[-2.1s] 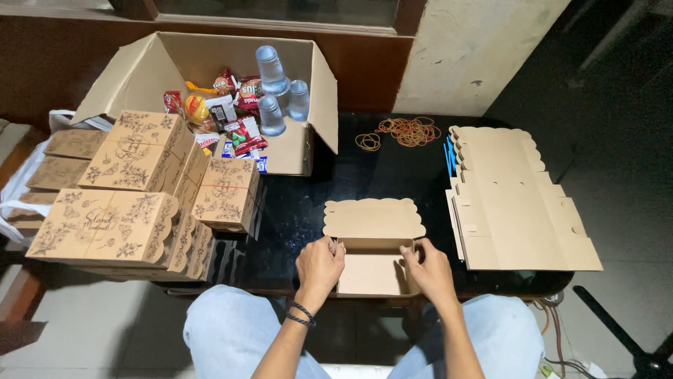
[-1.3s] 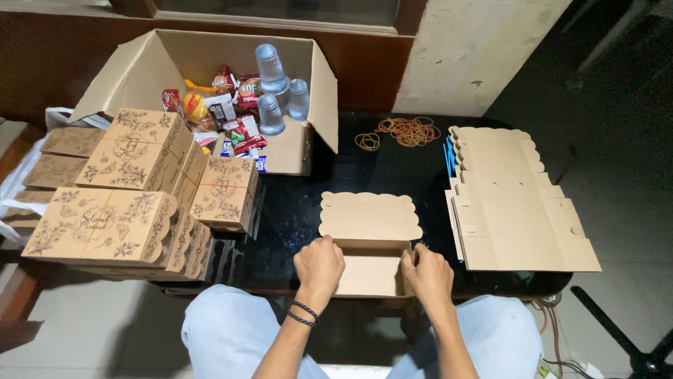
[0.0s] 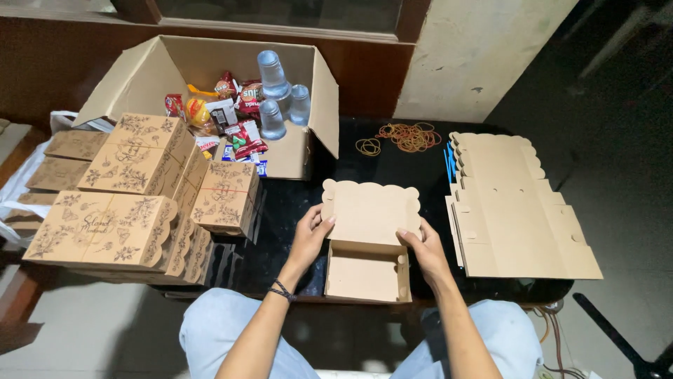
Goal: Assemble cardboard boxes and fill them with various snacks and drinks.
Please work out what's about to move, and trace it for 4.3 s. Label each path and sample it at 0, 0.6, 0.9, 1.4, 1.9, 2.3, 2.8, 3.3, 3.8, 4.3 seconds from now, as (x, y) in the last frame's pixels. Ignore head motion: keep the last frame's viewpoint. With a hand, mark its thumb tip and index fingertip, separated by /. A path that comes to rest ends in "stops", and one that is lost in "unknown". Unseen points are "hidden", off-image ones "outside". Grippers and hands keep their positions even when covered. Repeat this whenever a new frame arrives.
small kraft cardboard box with scalloped lid: (369, 245) (374, 246) (376, 251) (374, 262) (373, 257) (374, 261) (373, 263) (377, 265) (397, 264) (397, 264)
left hand: (334, 217)/(331, 203) (333, 225)/(328, 198) (333, 229)/(336, 207) (328, 239)/(343, 236) (341, 233)/(336, 232) (339, 232)/(324, 202) (344, 234)/(343, 228) (350, 243)/(352, 242) (357, 253)/(362, 251) (349, 253)/(361, 251)
right hand: (398, 229)/(402, 215) (419, 234)/(428, 205) (424, 239)/(431, 213) (424, 243)/(426, 247) (415, 235)/(416, 227) (413, 233)/(436, 214) (409, 238)/(435, 224) (372, 245)/(376, 238) (363, 251)/(358, 246) (365, 250)/(365, 252)

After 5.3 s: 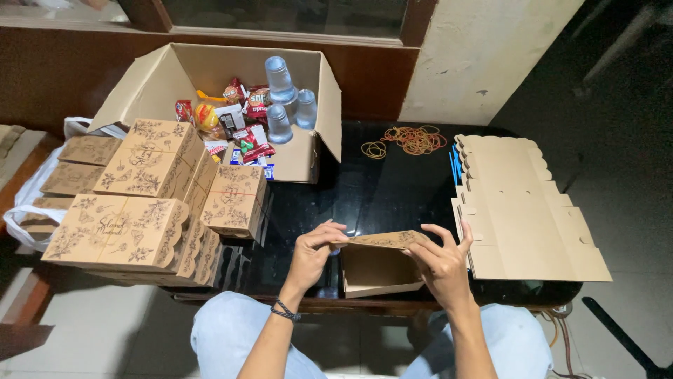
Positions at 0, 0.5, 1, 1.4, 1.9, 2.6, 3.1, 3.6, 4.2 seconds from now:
small kraft cardboard box with scalloped lid: (383, 262) (377, 257) (385, 256) (384, 254) (396, 262) (398, 259) (401, 259) (405, 253) (408, 252)
left hand: (346, 241)/(348, 240) (337, 238)/(340, 235) (336, 239)/(339, 236) (331, 246)/(337, 240) (351, 262)/(352, 250) (343, 250)/(351, 245) (344, 250)/(354, 246) (347, 254)/(356, 252) (362, 259)/(362, 257)
right hand: (405, 248)/(406, 250) (429, 243)/(427, 244) (434, 235)/(461, 225) (377, 260)/(369, 257) (360, 262)/(350, 267) (358, 262)/(355, 258) (363, 263)/(358, 262) (369, 262)/(368, 266) (377, 259)/(374, 253)

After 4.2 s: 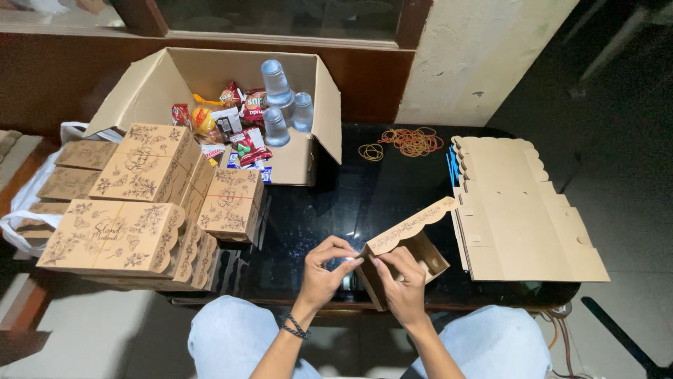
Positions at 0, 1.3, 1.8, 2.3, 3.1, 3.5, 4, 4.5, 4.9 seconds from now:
small kraft cardboard box with scalloped lid: (405, 253) (406, 256) (406, 257) (403, 246) (385, 226) (388, 227) (390, 233) (377, 244) (382, 256)
left hand: (360, 260)/(360, 257) (360, 258)/(364, 256) (360, 258)/(364, 255) (363, 260)/(367, 254) (366, 264)/(366, 260) (357, 256)/(359, 253) (361, 261)/(353, 234) (339, 254)/(334, 233) (330, 256)/(331, 233)
right hand: (374, 260)/(372, 254) (373, 260)/(370, 261) (370, 261)/(369, 258) (372, 260)/(372, 258) (372, 263)/(369, 262) (366, 268)/(362, 253) (358, 273)/(354, 246) (391, 254)/(393, 231) (418, 236)/(435, 207)

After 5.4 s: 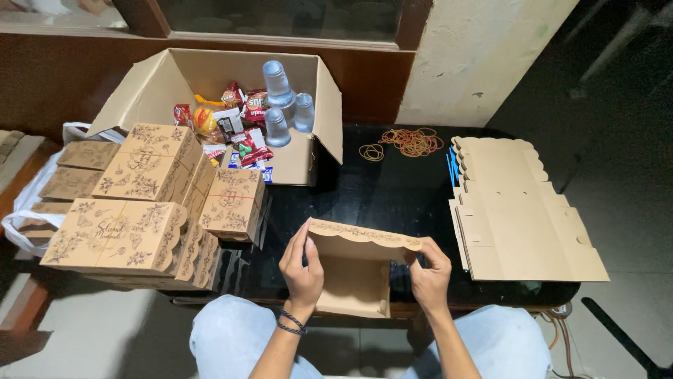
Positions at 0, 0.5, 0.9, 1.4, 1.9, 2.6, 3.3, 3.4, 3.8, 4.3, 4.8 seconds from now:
small kraft cardboard box with scalloped lid: (357, 268) (343, 271) (356, 270) (343, 273) (334, 270) (327, 256) stops
left hand: (307, 241)/(309, 223) (289, 234)/(294, 223) (367, 287)/(358, 278) (383, 283)/(385, 285) (369, 283)/(369, 291) (365, 271)/(364, 275) (370, 269)/(370, 268) stops
right hand: (404, 247)/(401, 246) (391, 259)/(391, 254) (402, 268)/(400, 263) (385, 285)/(386, 277) (388, 270)/(380, 262) (382, 270)/(376, 263) (377, 271)/(376, 266) (379, 269)/(377, 263) stops

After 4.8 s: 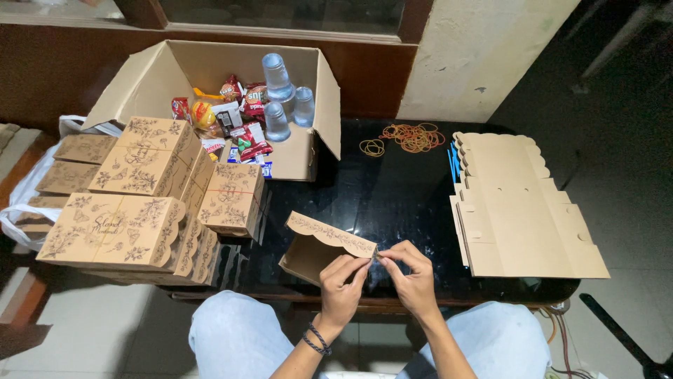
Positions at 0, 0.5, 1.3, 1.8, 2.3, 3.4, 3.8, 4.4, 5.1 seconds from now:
small kraft cardboard box with scalloped lid: (326, 254) (326, 255) (326, 253) (326, 251) (326, 254) (327, 249) (329, 250) (335, 258) (347, 263)
left hand: (369, 263)/(372, 259) (373, 263)/(376, 260) (369, 261)/(372, 260) (367, 262)/(370, 261) (370, 263)/(373, 261) (372, 265)/(375, 252) (374, 268)/(376, 250) (384, 278)/(383, 251) (391, 286)/(395, 254)
right hand: (380, 259)/(377, 254) (381, 261)/(376, 256) (381, 260)/(377, 257) (380, 259)/(377, 259) (379, 259)/(377, 259) (382, 260)/(375, 251) (384, 256)/(380, 255) (384, 258)/(384, 250) (398, 251)/(398, 249)

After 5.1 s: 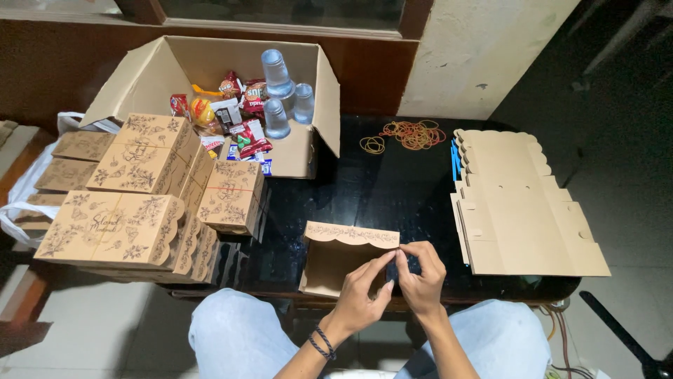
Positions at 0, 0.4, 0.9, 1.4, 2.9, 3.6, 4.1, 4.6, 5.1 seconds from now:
small kraft cardboard box with scalloped lid: (347, 261) (349, 262) (364, 253) (369, 247) (364, 240) stops
left hand: (391, 284)/(395, 252) (389, 288)/(395, 259) (396, 294)/(406, 269) (370, 264)/(372, 246) (333, 242)/(333, 219) (329, 244)/(329, 216) (330, 243)/(324, 216) (332, 236)/(320, 206) (377, 168)/(379, 158)
right hand: (399, 249)/(398, 247) (400, 247)/(401, 251) (417, 236)/(424, 230) (415, 238)/(416, 235) (402, 246)/(408, 221) (393, 254)/(400, 227) (402, 254)/(399, 226) (398, 247)/(399, 226) (397, 251)/(399, 228)

